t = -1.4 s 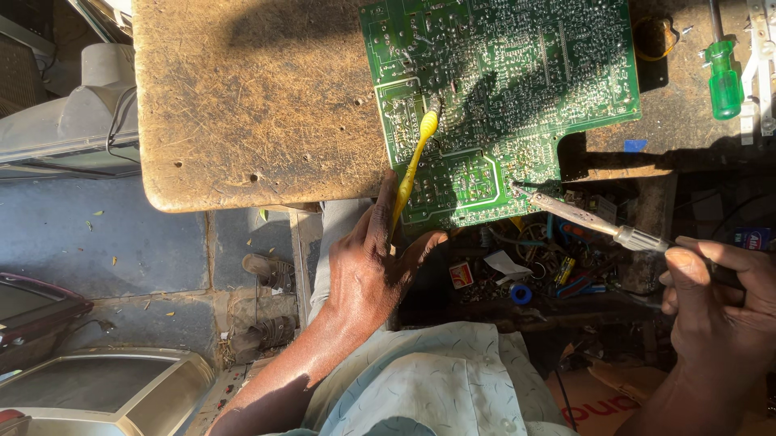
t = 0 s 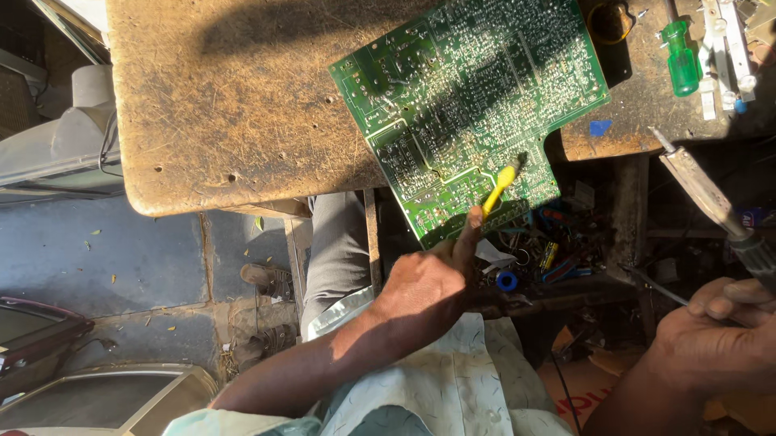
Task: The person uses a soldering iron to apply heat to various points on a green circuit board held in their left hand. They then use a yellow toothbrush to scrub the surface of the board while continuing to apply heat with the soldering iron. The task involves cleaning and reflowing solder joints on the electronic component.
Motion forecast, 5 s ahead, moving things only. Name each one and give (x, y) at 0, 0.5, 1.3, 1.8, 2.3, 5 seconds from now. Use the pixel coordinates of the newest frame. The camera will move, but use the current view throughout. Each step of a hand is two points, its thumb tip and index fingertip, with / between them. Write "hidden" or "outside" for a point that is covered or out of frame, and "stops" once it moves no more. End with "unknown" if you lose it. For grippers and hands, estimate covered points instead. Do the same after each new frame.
green circuit board: (470, 109) (473, 114) (454, 87) (450, 85) (449, 87) (468, 134)
yellow toothbrush: (492, 199) (444, 189) (361, 161) (360, 159) (359, 162) (500, 274)
soldering iron: (730, 223) (670, 238) (595, 219) (584, 212) (582, 217) hidden
left hand: (463, 292)/(484, 246) (456, 269)/(404, 191) (404, 235)/(337, 174) (403, 232)/(335, 172) (401, 233)/(333, 172) (432, 252)/(387, 212)
right hand: outside/(719, 311) (759, 269)/(722, 279) (674, 233)/(667, 242) (663, 227)/(659, 236) (652, 234)/(661, 231) outside/(775, 334)

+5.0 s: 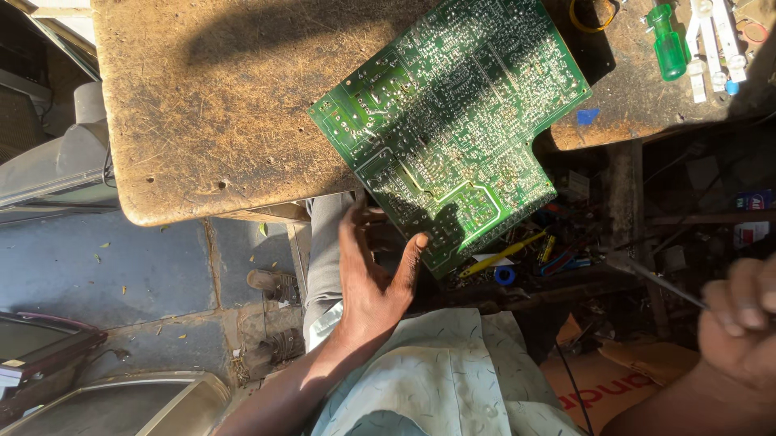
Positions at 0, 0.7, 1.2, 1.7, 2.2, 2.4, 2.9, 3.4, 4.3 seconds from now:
green circuit board: (452, 121) (441, 78) (436, 60) (430, 55) (434, 42) (439, 42) (437, 38) (440, 35) (449, 44)
soldering iron: hidden (652, 161) (612, 155) (590, 155) (622, 133) (604, 157) (581, 165) (575, 166) (592, 170)
left hand: (423, 240)/(376, 203) (383, 256)/(368, 130) (474, 211)/(466, 170) (470, 209)/(456, 162) (437, 165)/(451, 133) (455, 187)/(452, 162) (457, 183)/(452, 162) (460, 183)/(454, 157) (423, 168)/(433, 158)
right hand: outside/(767, 298) (525, 193)/(575, 199) (499, 192)/(554, 163) (492, 188)/(546, 154) (629, 179)/(638, 157) (634, 185)/(655, 168) (621, 180)/(630, 171) (620, 179)/(623, 173) (641, 188)/(640, 189)

